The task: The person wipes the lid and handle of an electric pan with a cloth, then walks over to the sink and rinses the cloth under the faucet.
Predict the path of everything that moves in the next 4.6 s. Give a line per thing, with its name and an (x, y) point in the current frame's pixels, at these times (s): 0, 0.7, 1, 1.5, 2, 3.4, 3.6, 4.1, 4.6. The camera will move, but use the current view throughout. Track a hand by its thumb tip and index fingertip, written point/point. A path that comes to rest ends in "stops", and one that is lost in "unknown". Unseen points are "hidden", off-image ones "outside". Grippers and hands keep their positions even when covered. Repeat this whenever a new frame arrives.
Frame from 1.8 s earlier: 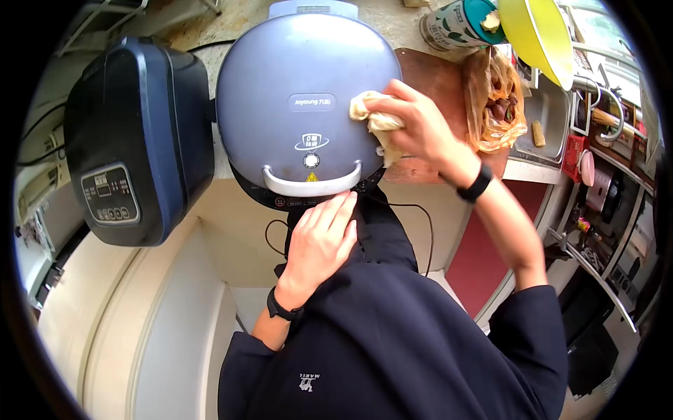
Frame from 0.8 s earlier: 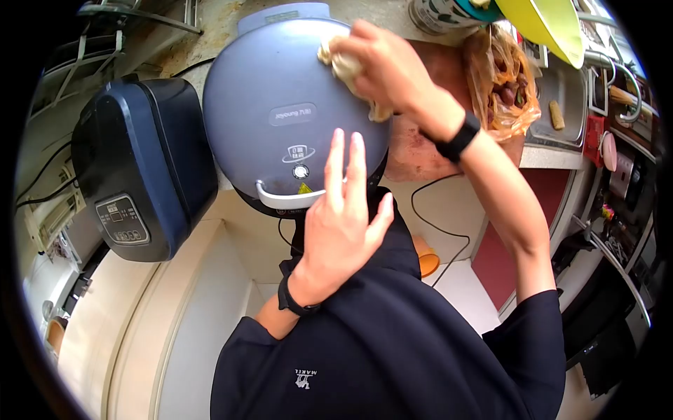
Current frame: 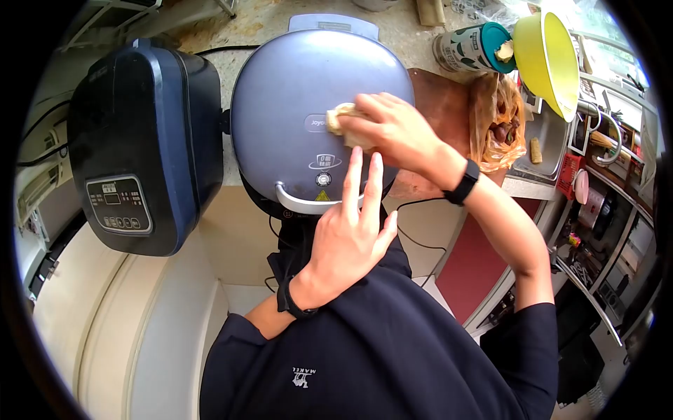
pale yellow cloth: (347, 123) (336, 118) (320, 118) (285, 108) (246, 84) (327, 67) (324, 49) (325, 49) (338, 62)
left hand: (387, 216)/(374, 155) (374, 209)/(354, 147) (367, 196)/(336, 131) (338, 192)/(292, 122) (332, 208)/(318, 152) (339, 208)/(324, 163) stops
right hand: (357, 138)/(343, 120) (351, 141)/(331, 118) (331, 136)/(318, 117) (298, 136)/(282, 103) (264, 97)/(247, 75) (338, 89)/(313, 59) (335, 75)/(310, 46) (338, 73)/(309, 43) (350, 83)/(319, 51)

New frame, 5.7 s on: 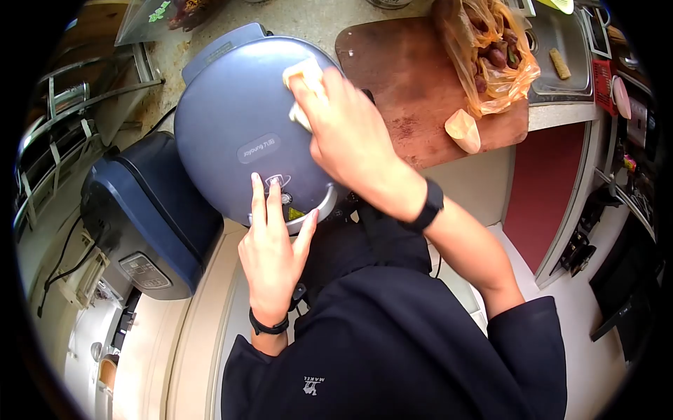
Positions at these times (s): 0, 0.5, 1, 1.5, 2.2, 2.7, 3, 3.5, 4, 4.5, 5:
pale yellow cloth: (304, 87) (334, 116) (363, 95) (342, 56) (364, 67) (370, 61) (357, 67) (346, 55) (336, 44) (314, 32) (311, 33)
left hand: (308, 212)/(273, 183) (309, 200)/(275, 179) (337, 184)/(310, 142) (410, 137)/(369, 73) (425, 144)/(392, 75) (441, 149)/(411, 79) (428, 137)/(401, 75) (416, 126)/(381, 60) (414, 122)/(381, 54) (409, 116)/(379, 52) (402, 125)/(375, 68)
right hand: (316, 121)/(297, 82) (339, 142)/(327, 104) (367, 103)/(354, 76) (339, 75)/(329, 47) (362, 69)/(350, 56) (350, 54)/(353, 50) (338, 71)/(336, 61) (328, 56)/(331, 48) (321, 52)/(319, 43) (308, 39)/(291, 33) (299, 45)/(283, 33)

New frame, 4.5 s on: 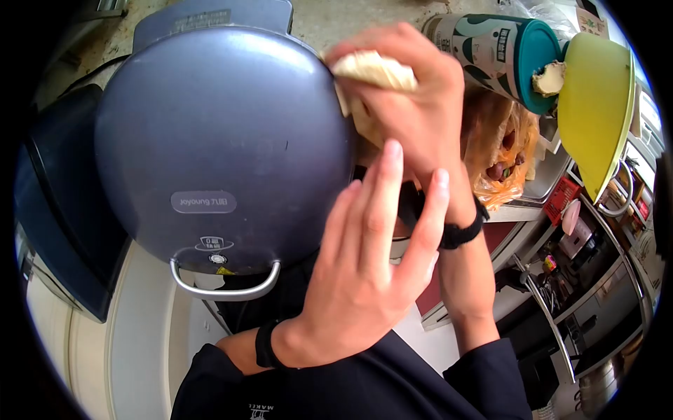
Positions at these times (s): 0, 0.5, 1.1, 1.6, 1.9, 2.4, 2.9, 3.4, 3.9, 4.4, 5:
pale yellow cloth: (368, 79) (363, 76) (322, 209) (279, 272) (273, 241) (257, 263) (230, 252) (271, 252) (257, 312) (265, 293) (221, 293)
left hand: (410, 246)/(438, 180) (401, 257)/(421, 198) (390, 312)/(408, 290) (342, 350)/(347, 344) (329, 338)/(319, 335) (323, 322)/(310, 315) (302, 326)/(281, 314) (299, 346)/(287, 324) (238, 329)/(232, 292) (241, 307)/(250, 282) (223, 323)/(213, 283)
right hand: (351, 80)/(335, 57) (333, 80)/(325, 49) (316, 207)/(306, 194) (284, 265)/(268, 268) (274, 236)/(256, 236) (257, 259)/(241, 252) (231, 245)/(207, 238) (267, 240)/(248, 234) (253, 301)/(263, 292) (245, 289)/(268, 285) (205, 293)/(217, 281)

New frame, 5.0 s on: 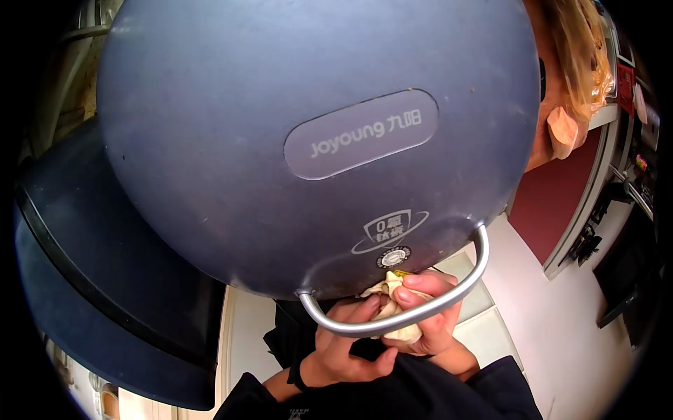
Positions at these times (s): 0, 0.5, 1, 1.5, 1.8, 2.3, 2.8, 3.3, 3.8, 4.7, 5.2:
pale yellow cloth: (395, 304) (365, 311) (386, 300) (377, 304) (375, 297) (368, 299) (400, 301) (363, 289) (366, 292) (342, 293) (378, 292)
left hand: (396, 346)/(373, 297) (378, 350)/(348, 306) (389, 342)/(361, 299) (384, 345)/(350, 297) (381, 338)/(344, 292) (371, 336)/(335, 291) (404, 349)/(370, 312) (374, 335)/(349, 292) (374, 340)/(341, 293) (356, 336)/(330, 296) (377, 331)/(360, 296)
right hand: (365, 315)/(391, 289) (348, 326)/(351, 304) (357, 299)/(371, 282) (350, 295)/(358, 277) (344, 284)/(352, 270) (337, 282)/(346, 264) (374, 317)/(428, 289) (328, 308)/(353, 269) (327, 301)/(356, 261) (313, 306)/(320, 274) (345, 299)/(362, 259)

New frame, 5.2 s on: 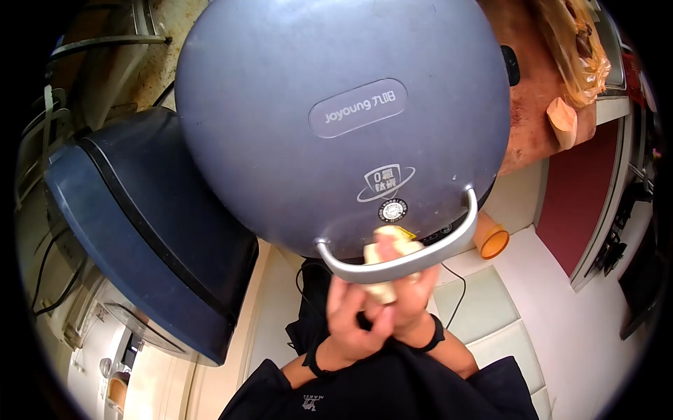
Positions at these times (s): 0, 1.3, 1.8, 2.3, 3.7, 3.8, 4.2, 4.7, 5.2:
pale yellow cloth: (387, 260) (416, 273) (408, 283) (399, 282) (418, 278) (440, 271) (453, 266) (472, 258) (452, 246)
left hand: (388, 305)/(373, 269) (417, 319)/(410, 282) (405, 319)/(402, 290) (400, 330)/(392, 293) (421, 315)/(416, 287) (431, 315)/(429, 285) (418, 342)/(410, 288) (459, 338)/(447, 291) (415, 291)/(382, 241)
right hand: (358, 268)/(372, 228) (387, 281)/(407, 243) (378, 297)/(390, 256) (374, 294)/(383, 256) (400, 292)/(415, 245) (412, 286)/(431, 242) (406, 297)/(422, 248) (437, 283)/(453, 234) (419, 267)/(463, 202)

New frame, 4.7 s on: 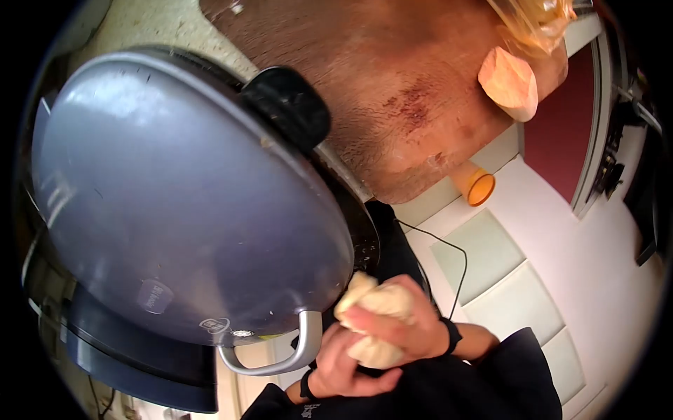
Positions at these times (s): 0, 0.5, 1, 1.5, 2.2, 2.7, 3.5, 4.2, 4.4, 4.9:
pale yellow cloth: (374, 318) (341, 318) (340, 327) (353, 309) (346, 313) (322, 296) (308, 295) (359, 316) (344, 321) (284, 343)
left hand: (399, 365)/(370, 334) (297, 372)/(238, 359) (300, 368)/(267, 342) (297, 368)/(268, 345) (308, 366)/(289, 341) (326, 371)/(324, 372) (318, 370)/(317, 367) (339, 365)/(323, 347) (321, 375)/(309, 356) (289, 368)/(276, 357)
right hand: (342, 342)/(337, 309) (317, 334)/(333, 285) (317, 361)/(344, 279) (332, 342)/(355, 252) (346, 317)/(314, 294) (373, 335)/(263, 308) (355, 313)/(261, 300) (336, 318)/(339, 291) (321, 320)/(312, 299) (277, 358)/(249, 341)

